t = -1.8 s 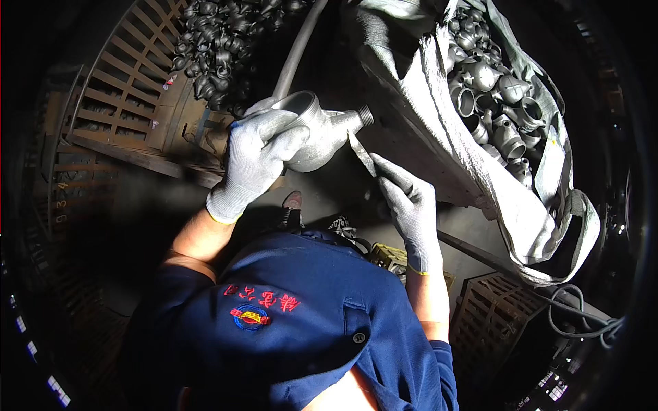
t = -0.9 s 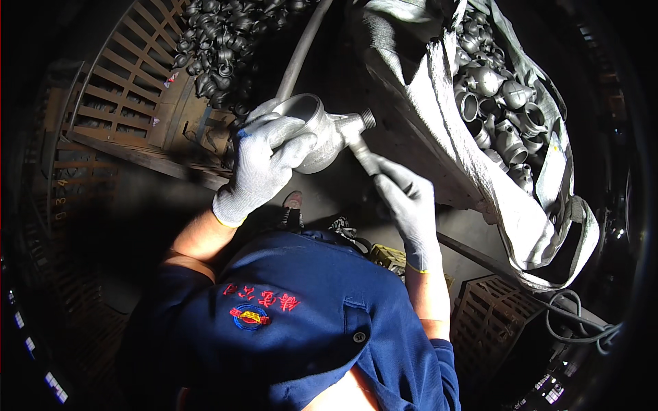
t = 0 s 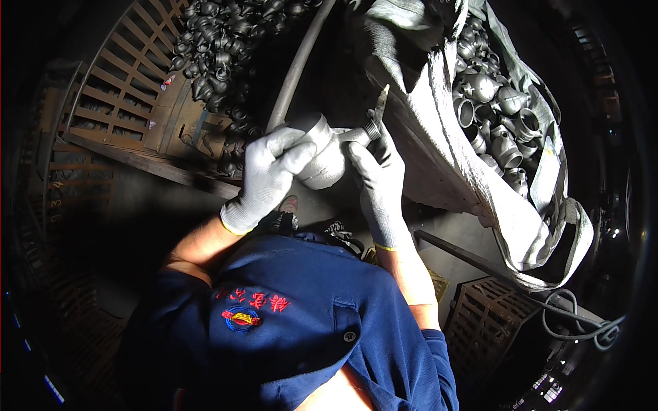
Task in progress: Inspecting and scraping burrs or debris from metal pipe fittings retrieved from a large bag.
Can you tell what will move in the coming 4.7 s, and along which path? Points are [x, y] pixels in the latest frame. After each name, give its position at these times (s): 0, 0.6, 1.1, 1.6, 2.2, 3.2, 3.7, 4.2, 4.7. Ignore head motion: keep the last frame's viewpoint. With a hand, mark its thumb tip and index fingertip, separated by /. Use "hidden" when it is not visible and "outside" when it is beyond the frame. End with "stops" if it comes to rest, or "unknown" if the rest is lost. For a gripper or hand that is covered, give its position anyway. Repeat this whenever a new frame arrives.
metal scraper blade: [378, 111] [380, 153] [361, 183] [369, 192] [395, 197] [472, 170] [429, 108] [408, 107] [389, 141]
cast metal pipe fitting: [323, 153] [269, 99] [237, 147] hidden hidden hidden hidden hidden hidden
cast metal pipe fitting: hidden hidden hidden hidden [401, 85] [483, 74] [341, 115] [309, 124] [311, 112]
left hand: [310, 145]/[312, 138] [234, 98]/[250, 91] [223, 128]/[228, 125] outside [409, 71]/[412, 68] [473, 8]/outside [298, 100]/[297, 64] [291, 110]/[309, 89] [294, 114]/[297, 90]
right hand: [349, 143]/[365, 115] [363, 170]/[356, 160] [355, 208]/[351, 193] [370, 214]/[368, 198] [401, 215]/[396, 200] [461, 187]/[446, 151] [384, 119]/[377, 101] [372, 113]/[361, 103] [351, 151]/[349, 132]

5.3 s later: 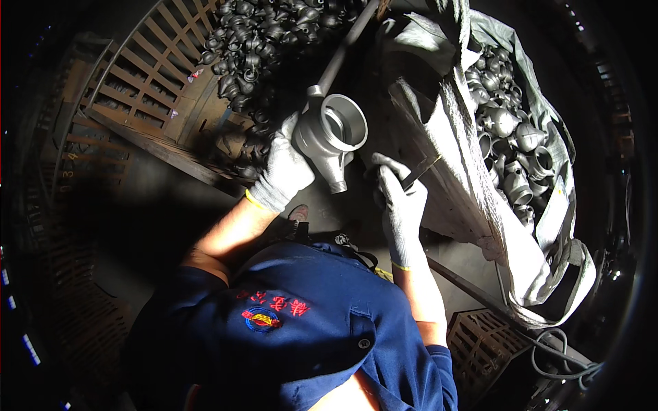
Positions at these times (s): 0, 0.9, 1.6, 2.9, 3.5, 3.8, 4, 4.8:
metal scraper blade: [419, 172] [404, 175] [397, 168] [386, 171] [378, 175] [363, 200] [361, 209] [396, 216]
cast metal pipe fitting: [329, 132] [330, 132] [339, 130] [322, 148] [259, 92] [253, 133] [257, 148] hidden
cast metal pipe fitting: [478, 95] [478, 95] [478, 95] [478, 95] [478, 95] [478, 95] [478, 95] [452, 96]
left hand: [293, 111]/[323, 105] [298, 116]/[341, 120] [306, 106]/[319, 89] [306, 105]/[313, 97] [243, 72]/[238, 68] [247, 117]/[241, 110] [258, 126]/[258, 121] [454, 86]/[446, 68]
right hand: [376, 170]/[371, 157] [355, 187]/[352, 158] [370, 173]/[356, 160] [368, 171]/[344, 183] [357, 193]/[350, 178] [351, 217]/[343, 204] [351, 226]/[347, 212] [396, 234]/[393, 219]

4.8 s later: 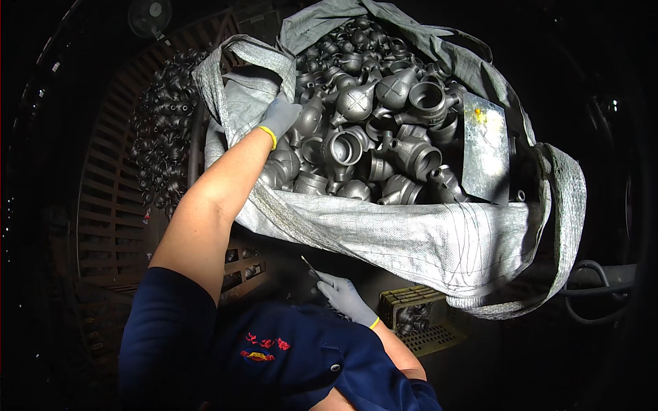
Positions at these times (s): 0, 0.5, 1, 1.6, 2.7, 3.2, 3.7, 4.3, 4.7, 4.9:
metal scraper blade: [311, 268] [310, 267] [303, 248] [240, 234] [251, 243] [240, 240] [234, 227] [204, 283] stops
cast metal pipe fitting: [307, 116] [307, 117] [207, 200] [213, 252] [225, 243] [228, 270] [234, 273] [212, 250] stops
left hand: [298, 108]/[286, 96] [300, 113]/[300, 94] [158, 195]/[173, 158] [155, 253]/[156, 230] [170, 256]/[166, 232] [181, 277]/[196, 240] [189, 278]/[212, 255] [175, 264]/[186, 247] [171, 268]/[181, 249] [171, 266]/[179, 248]
right hand: [318, 284]/[311, 271] [319, 284]/[312, 270] [277, 275]/[277, 242] [221, 255]/[221, 245] [249, 252]/[243, 265] [232, 264]/[234, 264] [229, 254]/[231, 248] [234, 297]/[213, 284] stops

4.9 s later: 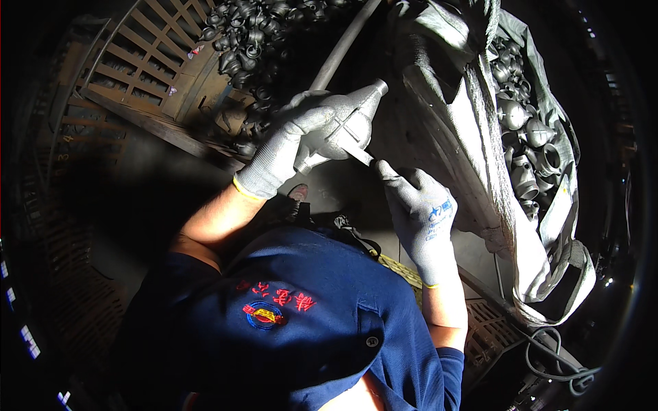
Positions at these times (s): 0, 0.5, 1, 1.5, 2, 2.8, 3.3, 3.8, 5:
metal scraper blade: [360, 154] [353, 155] [362, 148] [357, 158] [367, 151] [417, 148] [394, 125] [428, 136] [429, 141]
cast metal pipe fitting: [339, 125] [339, 122] [339, 119] [339, 119] [340, 122] [344, 127] [351, 137] [346, 141] [343, 163]
left hand: [322, 109]/[335, 95] [323, 111]/[332, 92] [324, 110]/[327, 87] [328, 111]/[324, 87] [325, 116]/[325, 88] [324, 112]/[333, 97] [335, 128]/[339, 105] [322, 118]/[345, 116] [344, 196]/[353, 119]
right hand: [394, 188]/[381, 166] [385, 185]/[374, 169] [385, 188]/[378, 163] [384, 193]/[375, 168] [390, 189]/[384, 166] [371, 174]/[403, 134] [353, 150]/[388, 117] [379, 155]/[399, 122] [382, 138]/[385, 133]

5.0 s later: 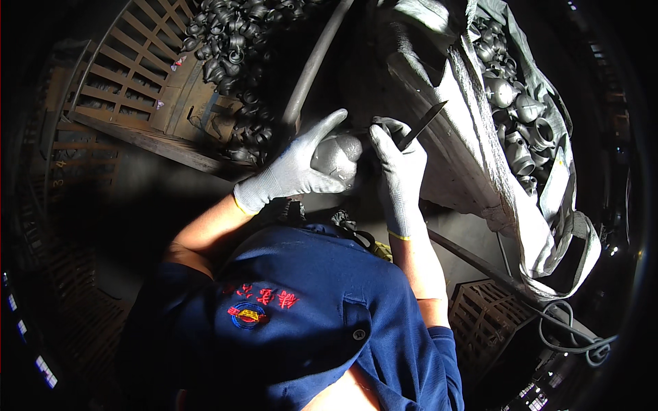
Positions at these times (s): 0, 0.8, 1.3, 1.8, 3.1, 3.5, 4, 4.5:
metal scraper blade: [421, 126] [419, 162] [371, 140] [365, 144] [374, 155] [370, 136] [361, 149] [380, 142]
cast metal pipe fitting: [336, 157] [332, 143] [330, 143] hidden [336, 138] [332, 136] [334, 141] [335, 142]
left hand: [340, 189]/[342, 112] [334, 175]/[325, 109] [336, 176]/[322, 105] unknown
right hand: [373, 128]/[375, 123] [383, 171]/[381, 143] [389, 181]/[384, 145] [390, 180]/[374, 154] [391, 176]/[383, 151] [399, 171]/[388, 144] [392, 182]/[377, 156] [401, 170]/[392, 145]

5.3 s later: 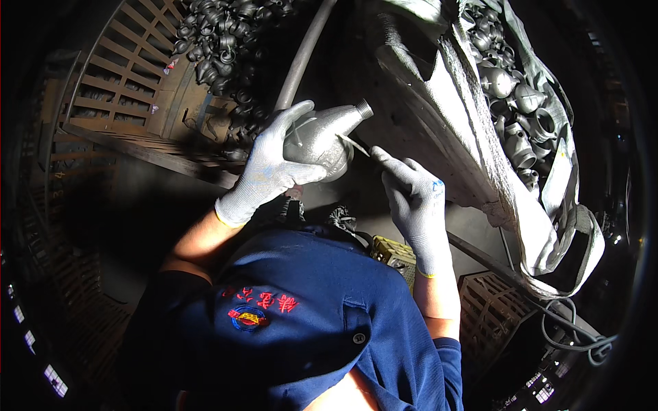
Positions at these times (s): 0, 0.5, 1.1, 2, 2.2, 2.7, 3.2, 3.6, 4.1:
metal scraper blade: [358, 147] [357, 139] [352, 151] [343, 162] [351, 175] [353, 163] [349, 158] stops
right hand: [387, 178]/[375, 153] [393, 172]/[378, 144] [381, 185]/[368, 155] [380, 189]/[364, 161] [372, 195]/[360, 172] [372, 184]/[362, 163] [380, 189]/[365, 163] [381, 195]/[369, 165] [386, 186]/[373, 161]

